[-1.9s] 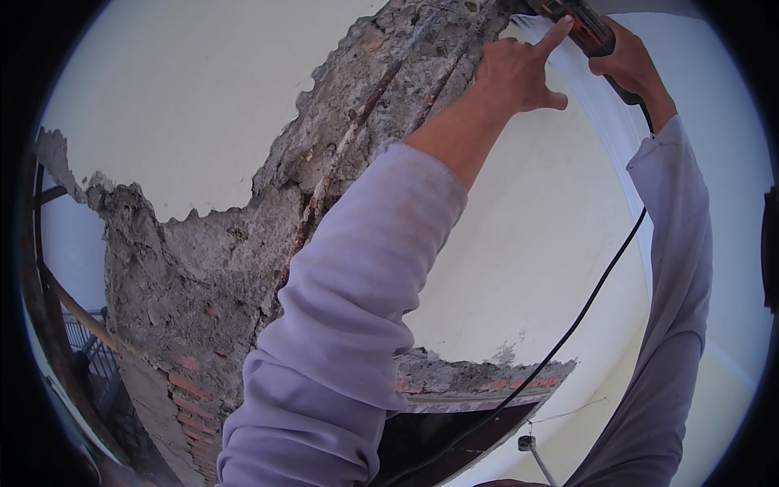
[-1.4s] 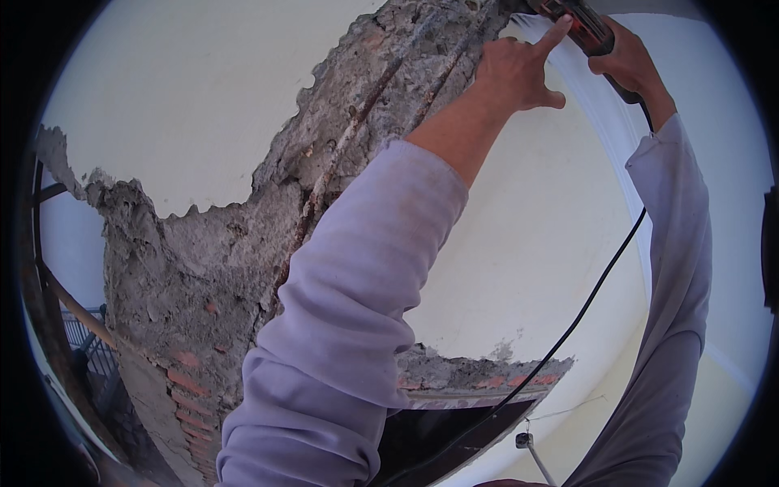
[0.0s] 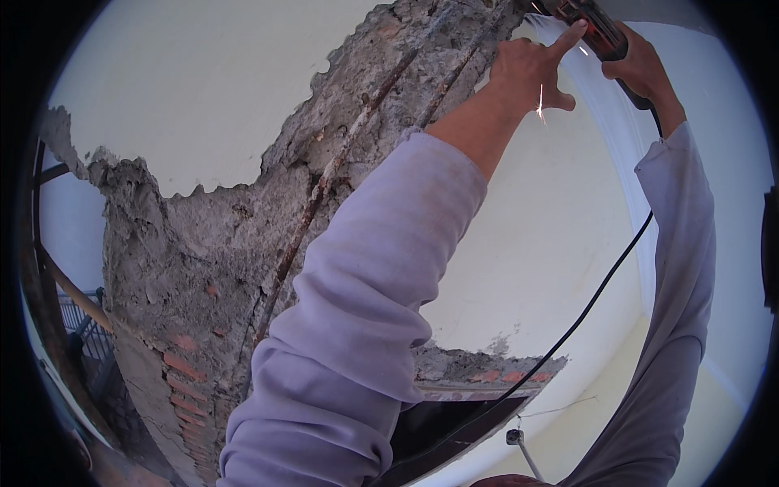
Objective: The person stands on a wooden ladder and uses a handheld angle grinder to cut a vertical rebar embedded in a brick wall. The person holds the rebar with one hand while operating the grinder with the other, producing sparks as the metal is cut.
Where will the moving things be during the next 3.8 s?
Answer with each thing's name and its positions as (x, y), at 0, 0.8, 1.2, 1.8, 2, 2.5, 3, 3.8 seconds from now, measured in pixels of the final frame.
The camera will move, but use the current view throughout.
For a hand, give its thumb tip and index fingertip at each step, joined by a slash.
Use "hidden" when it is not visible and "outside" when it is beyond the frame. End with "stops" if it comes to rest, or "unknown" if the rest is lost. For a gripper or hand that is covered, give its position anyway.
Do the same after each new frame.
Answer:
black and red corded angle grinder: (600, 33) (626, 59) (613, 68) (607, 40) stops
left hand: (564, 103)/(577, 29) (588, 106)/(605, 31) (576, 97)/(589, 27) (565, 81)/(587, 30) (562, 82)/(584, 33) (564, 87)/(585, 34) (564, 90)/(582, 34) (562, 94)/(586, 36)
right hand: (610, 71)/(605, 33) (623, 91)/(629, 60) (619, 92)/(626, 66) (617, 79)/(613, 39) (621, 79)/(617, 40) stops

